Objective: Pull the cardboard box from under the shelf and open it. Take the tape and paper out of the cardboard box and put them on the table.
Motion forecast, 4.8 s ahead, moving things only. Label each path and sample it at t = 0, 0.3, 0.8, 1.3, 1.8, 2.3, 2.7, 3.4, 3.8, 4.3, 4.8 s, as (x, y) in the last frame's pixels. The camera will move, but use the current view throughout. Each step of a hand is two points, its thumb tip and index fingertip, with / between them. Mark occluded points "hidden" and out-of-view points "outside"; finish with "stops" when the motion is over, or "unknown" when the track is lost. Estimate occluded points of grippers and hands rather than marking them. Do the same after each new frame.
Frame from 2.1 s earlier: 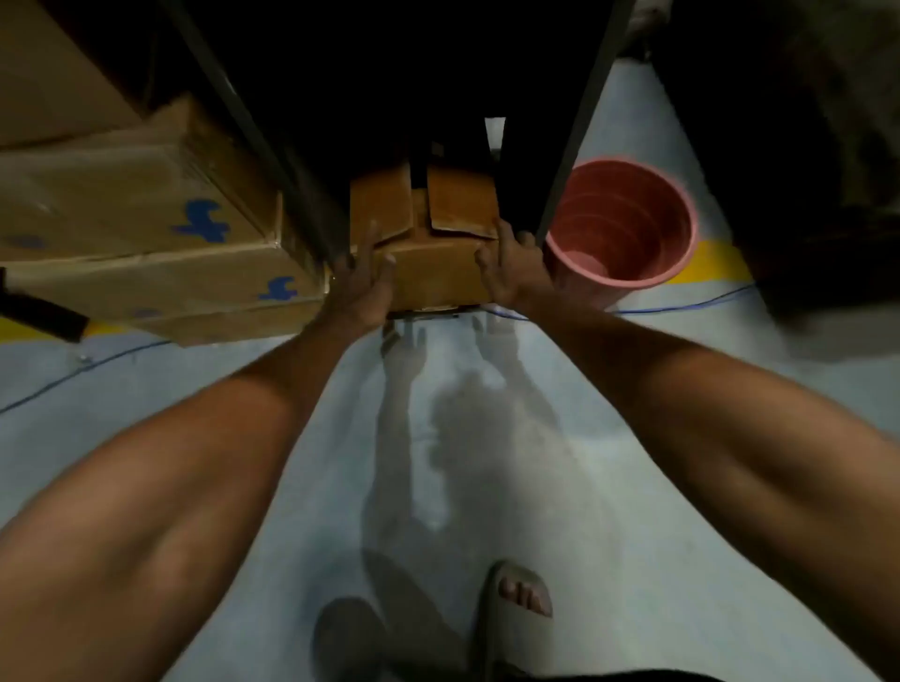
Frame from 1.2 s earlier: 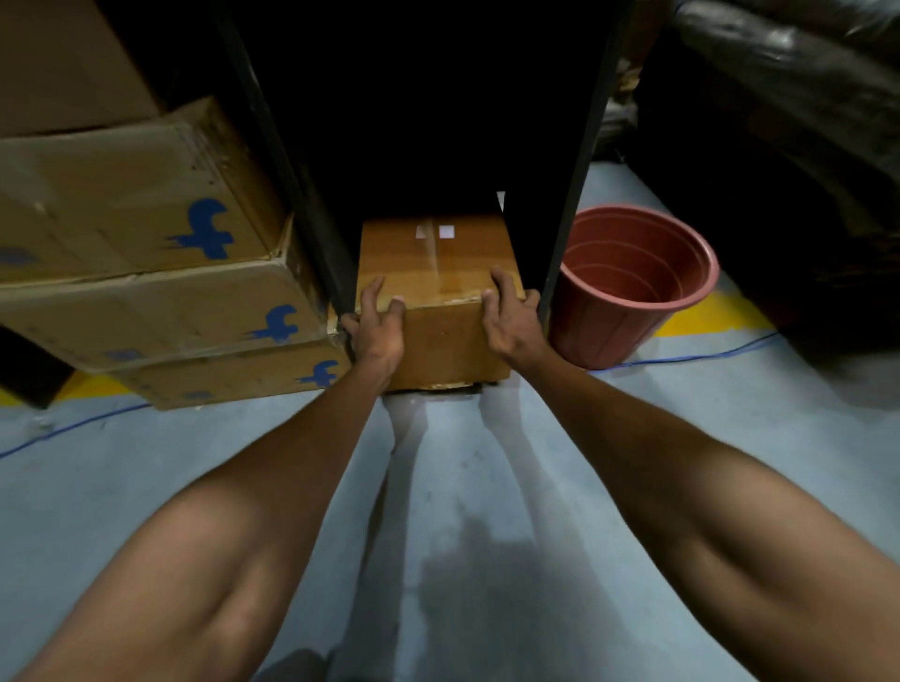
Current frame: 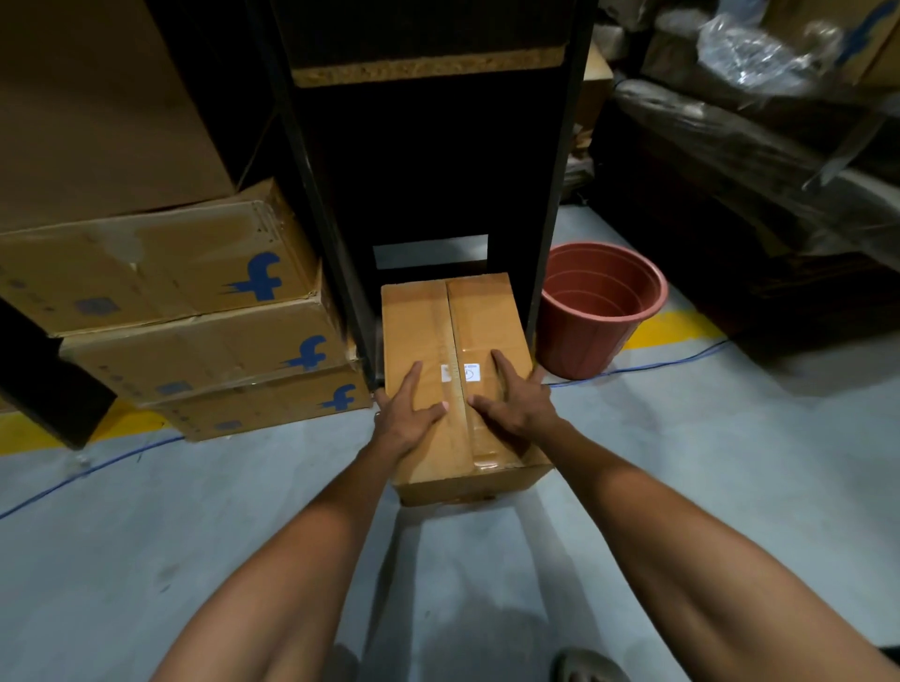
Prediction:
brown cardboard box: (461, 389) (464, 406) (475, 460) (477, 460) (468, 464) (466, 465) (474, 465) (474, 463) (471, 471) stops
left hand: (449, 402)/(416, 362) (445, 422)/(416, 379) (470, 469)/(422, 428) (493, 466)/(431, 406) (399, 426)/(368, 370) (391, 437)/(351, 390) (415, 458)/(391, 423) (422, 449)/(416, 449) (433, 483)/(439, 507) (488, 599)/(478, 521) (483, 586)/(466, 518)
right hand: (470, 398)/(498, 351) (471, 418)/(503, 366) (477, 458)/(512, 405) (470, 430)/(513, 393) (502, 394)/(516, 360) (533, 409)/(540, 368) (538, 439)/(555, 406) (533, 400)/(540, 412) (500, 466)/(504, 448) (501, 473)/(508, 463) (481, 444)/(495, 437)

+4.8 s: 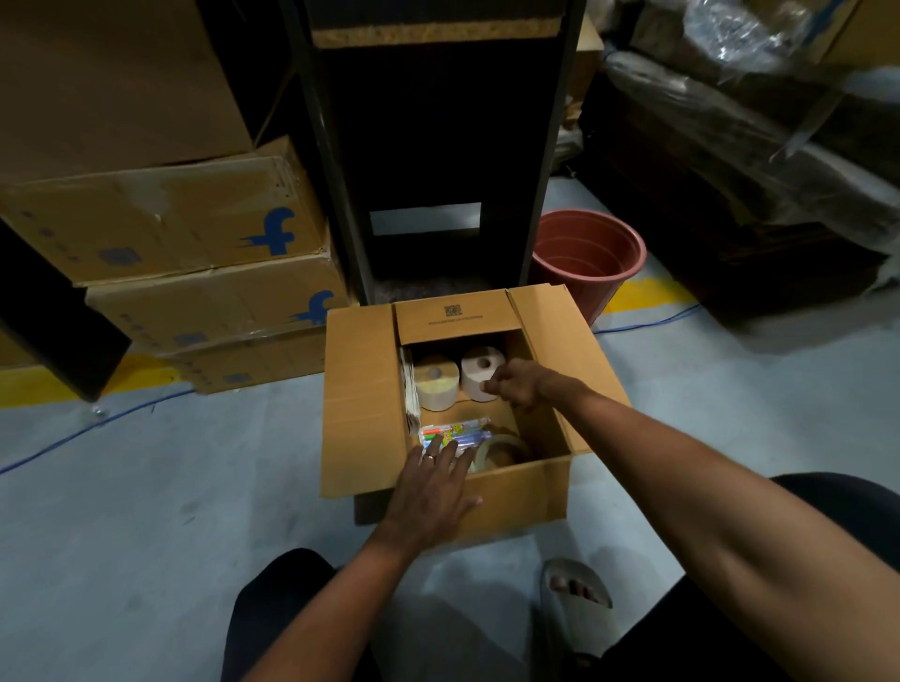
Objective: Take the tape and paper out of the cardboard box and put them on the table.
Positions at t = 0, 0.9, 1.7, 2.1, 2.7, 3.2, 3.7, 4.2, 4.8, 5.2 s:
yellow label roll: (436, 381) (436, 381) (436, 381) (436, 381) (436, 381) (441, 377) (447, 381) (449, 362) (461, 282) (407, 22)
white label roll: (481, 373) (481, 373) (481, 373) (481, 373) (481, 373) (481, 370) (481, 373) (484, 340) (519, 248) outside
left hand: (482, 497)/(466, 447) (426, 407)/(393, 360) (420, 379)/(389, 355) (425, 376)/(392, 355) (459, 385)/(445, 340) (455, 396)/(438, 346) (458, 398)/(442, 363) (467, 380)/(440, 332) (494, 298)/(447, 243) outside
right hand: (480, 383)/(491, 381) (454, 362)/(471, 312) (439, 355)/(448, 290) (452, 338)/(451, 287) (482, 392)/(477, 350) (486, 389)/(473, 346) (487, 385)/(477, 352) (495, 359)/(475, 309) (529, 275)/(510, 229) outside

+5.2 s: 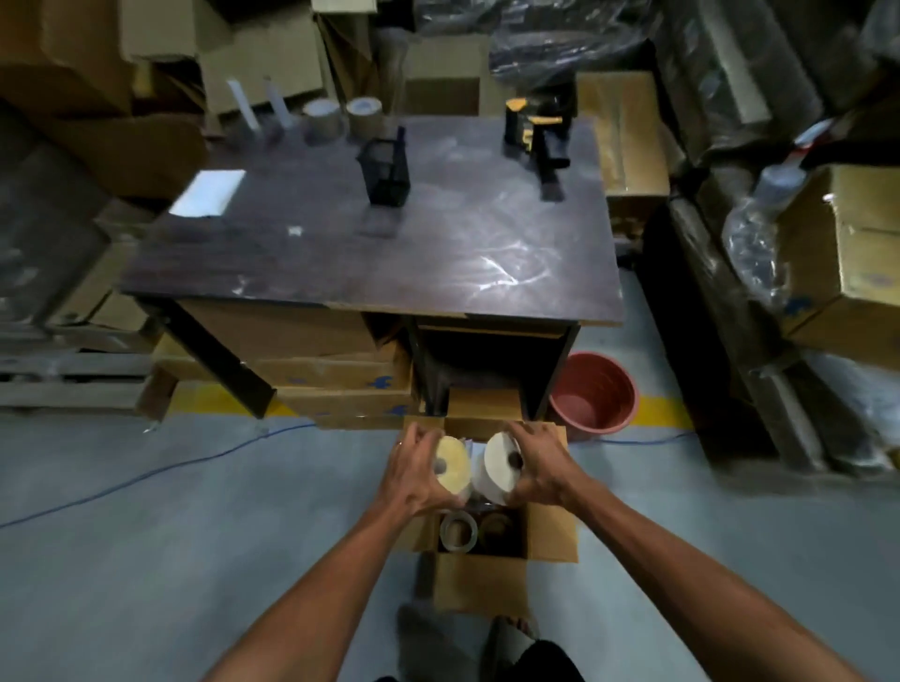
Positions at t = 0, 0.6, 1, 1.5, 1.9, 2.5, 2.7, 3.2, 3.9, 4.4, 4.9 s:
yellow label roll: (446, 468) (316, 330) (216, 251) (188, 242) (195, 249) (190, 250) (192, 252) stops
white label roll: (501, 467) (388, 319) (290, 245) (242, 239) (247, 247) (253, 253) (254, 253) (261, 258) stops
left hand: (463, 505)/(439, 434) (327, 352)/(306, 289) (220, 269)/(204, 220) (195, 253)/(180, 213) (199, 259)/(182, 215) (186, 275)/(146, 230) (191, 288)/(143, 248) (223, 325)/(222, 311) (400, 477)/(400, 457) (480, 542)/(478, 524) (471, 540)/(467, 518)
right hand: (501, 502)/(503, 425) (384, 350)/(390, 273) (276, 272)/(297, 212) (227, 264)/(243, 210) (232, 271)/(245, 216) (232, 271)/(271, 205) (239, 274)/(276, 208) (282, 289)/(305, 267) (465, 461)/(473, 439) (529, 535)/(536, 513) (499, 531)/(505, 513)

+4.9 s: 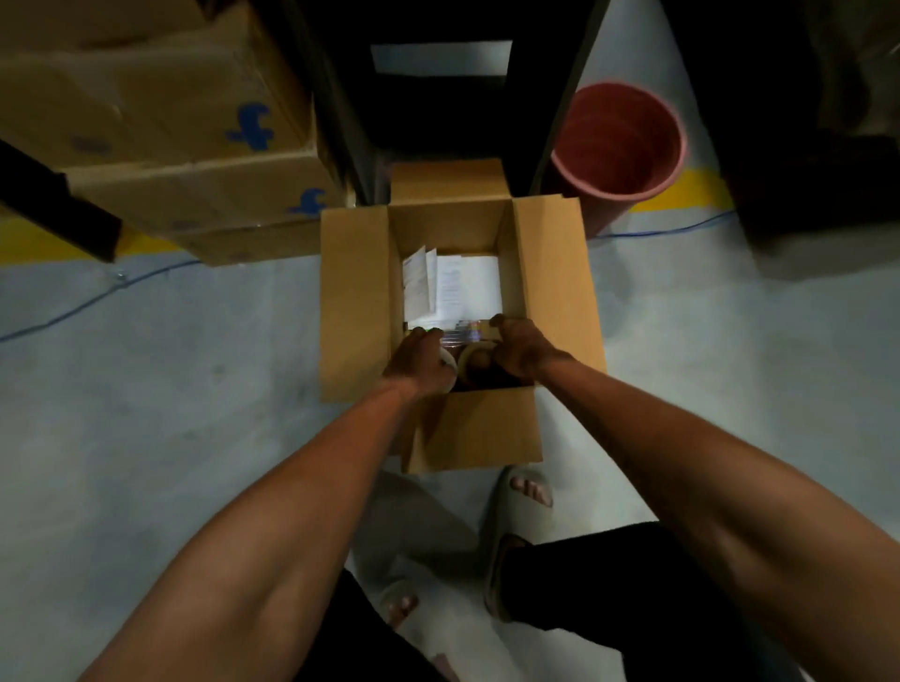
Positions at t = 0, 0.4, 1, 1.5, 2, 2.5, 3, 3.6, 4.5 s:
clear tape roll: (437, 370) (436, 368) (438, 366) (436, 356) (438, 351) (437, 349) (438, 319) (430, 226) hidden
clear tape roll: (481, 366) (478, 364) (478, 364) (478, 351) (475, 344) (475, 344) (477, 309) (536, 194) hidden
left hand: (449, 368)/(439, 340) (444, 362)/(433, 337) (441, 363)/(433, 346) (434, 339)/(431, 328) (457, 362)/(435, 327) (444, 365)/(434, 329) (453, 351)/(431, 295) (479, 291)/(406, 144) unknown
right hand: (491, 350)/(496, 326) (470, 359)/(473, 336) (469, 379)/(471, 354) (475, 344)/(474, 326) (467, 372)/(467, 320) (479, 375)/(465, 318) (485, 325)/(466, 274) (550, 259)/(517, 103) unknown

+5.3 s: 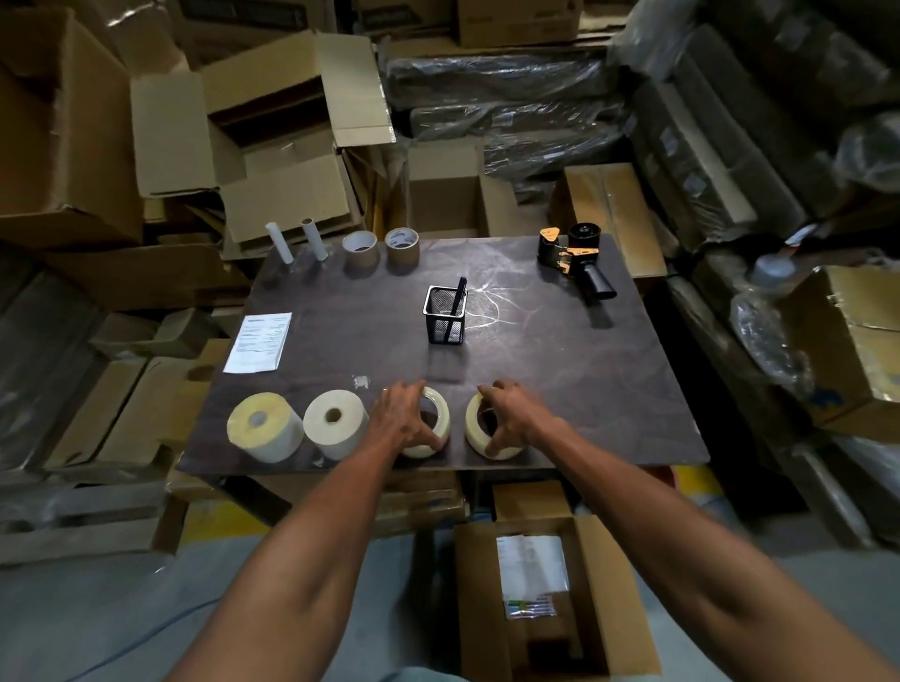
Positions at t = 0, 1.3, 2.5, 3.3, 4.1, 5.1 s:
left hand: (445, 446)/(420, 384) (445, 423)/(427, 391) outside/(604, 651) (562, 646)/(557, 632) (530, 602)/(521, 581) (520, 612)/(517, 604)
right hand: (485, 456)/(481, 391) (479, 458)/(485, 384) (678, 669)/(671, 641) (580, 646)/(582, 633) (534, 593)/(536, 576) (520, 576)/(523, 564)

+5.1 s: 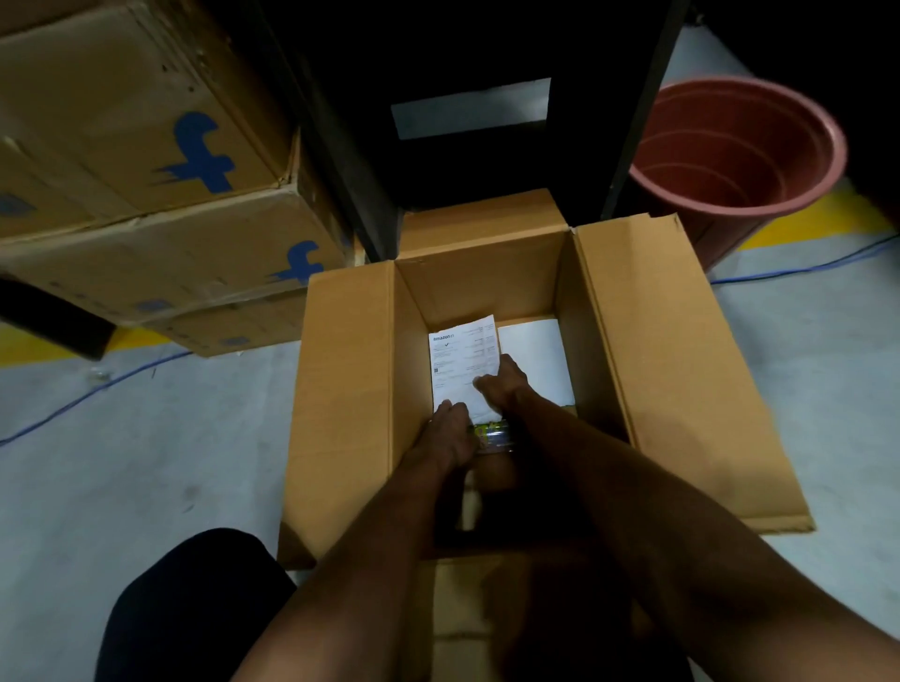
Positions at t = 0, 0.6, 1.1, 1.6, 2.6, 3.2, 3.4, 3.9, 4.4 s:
stack of printed paper slips: (468, 370) (490, 373) (493, 372) (496, 367) (495, 343) (490, 348) (493, 342) (511, 262) hidden
left hand: (470, 435)/(466, 424) (470, 385)/(454, 357) (471, 384)/(470, 369) (476, 375)/(472, 365) (475, 367)/(455, 343) (469, 372)/(452, 339) (476, 370)/(478, 350) (468, 325)/(465, 285) unknown
right hand: (474, 379)/(485, 365) (506, 376)/(510, 369) (507, 387)/(533, 357) (509, 380)/(537, 359) (505, 356)/(521, 331) (508, 361)/(524, 323) (514, 357)/(513, 338) (561, 287)/(571, 234) unknown

